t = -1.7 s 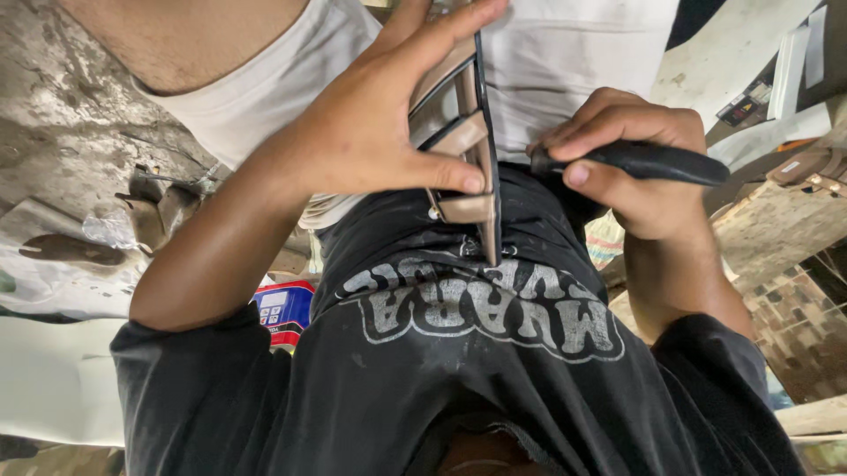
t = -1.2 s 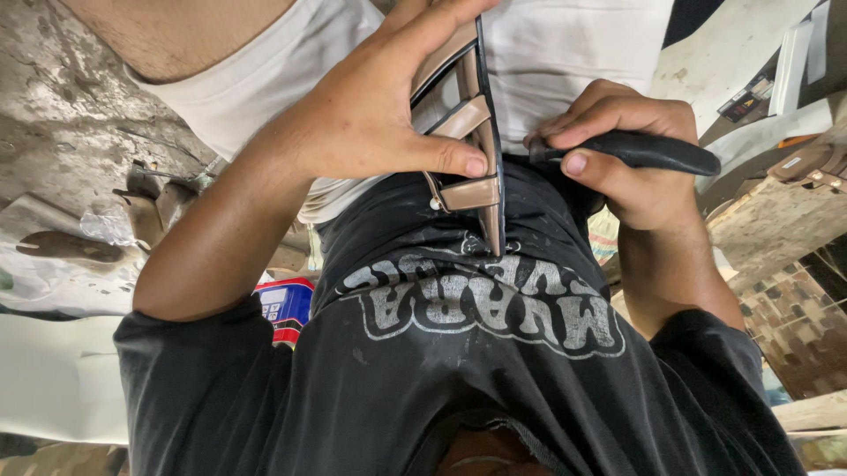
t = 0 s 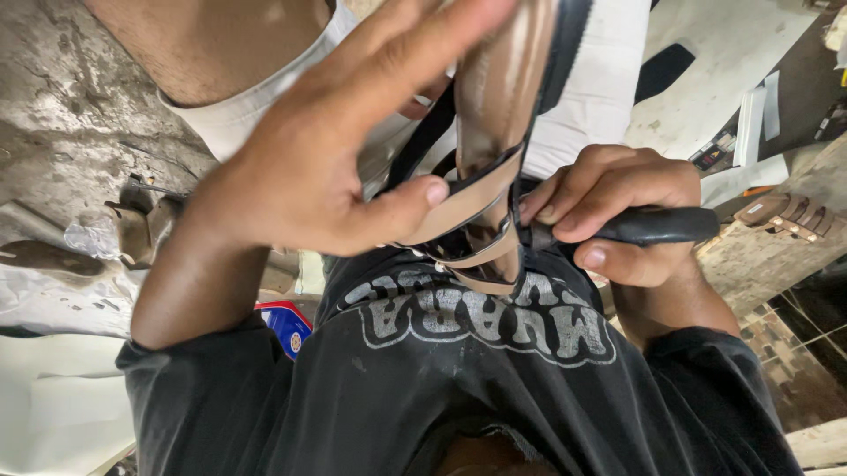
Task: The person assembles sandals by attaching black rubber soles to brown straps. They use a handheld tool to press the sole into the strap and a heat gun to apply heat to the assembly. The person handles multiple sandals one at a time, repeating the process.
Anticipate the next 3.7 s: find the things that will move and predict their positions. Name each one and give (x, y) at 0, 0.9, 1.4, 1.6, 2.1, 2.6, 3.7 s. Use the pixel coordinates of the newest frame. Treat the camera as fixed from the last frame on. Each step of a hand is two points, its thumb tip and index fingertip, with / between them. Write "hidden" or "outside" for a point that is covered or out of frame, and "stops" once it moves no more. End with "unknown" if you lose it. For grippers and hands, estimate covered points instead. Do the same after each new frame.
brown strappy sandal with black sole: (492, 145) (454, 161) (448, 176) (449, 174) (453, 186) (444, 188) outside
black T-shaped hand tool: (629, 226) (604, 195) (608, 170) (604, 172) (623, 166) (617, 153) (611, 165)
left hand: (438, 185)/(475, 23) (466, 201)/(453, 9) (458, 175)/(452, 20) (452, 165)/(460, 15) (463, 161)/(467, 32) (456, 157)/(465, 9) outside
right hand: (583, 247)/(572, 226) (519, 230)/(515, 214) (507, 197)/(508, 179) (515, 190)/(515, 168) (512, 180)/(512, 154) (540, 151)/(533, 110) (632, 168)/outside

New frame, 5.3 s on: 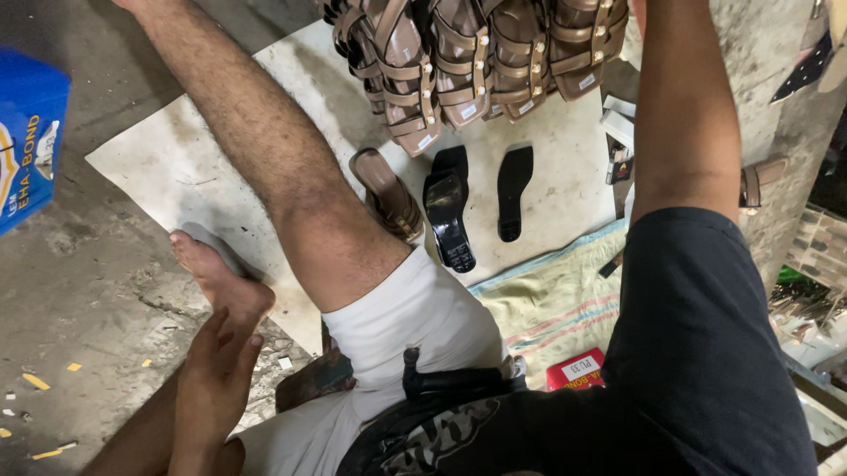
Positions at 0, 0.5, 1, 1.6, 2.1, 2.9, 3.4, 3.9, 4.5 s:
black rubber sole: (447, 219) (447, 219) (447, 219) (447, 219) (453, 185) (185, 317) outside outside outside
left hand: (256, 338)/(219, 312) (256, 343)/(223, 317) (253, 344)/(219, 318) (264, 376)/(219, 343) outside unknown

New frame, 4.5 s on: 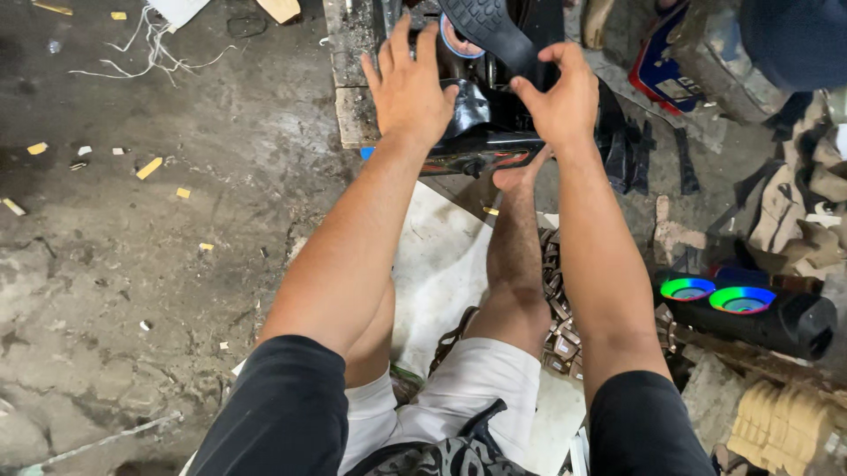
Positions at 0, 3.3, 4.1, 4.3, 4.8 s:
black rubber sole: (461, 108) hidden hidden (458, 178) (458, 178)
black rubber sole: (496, 32) outside stops
brown strappy sandal upper without sole: hidden hidden (665, 468) (655, 429) (574, 229)
left hand: (451, 93)/(428, 21) (533, 463)/(575, 403) outside/(634, 446) outside/(643, 413) (560, 447)/(553, 383)
right hand: (515, 82)/(546, 58) outside outside outside/(701, 474) (617, 232)/(630, 213)

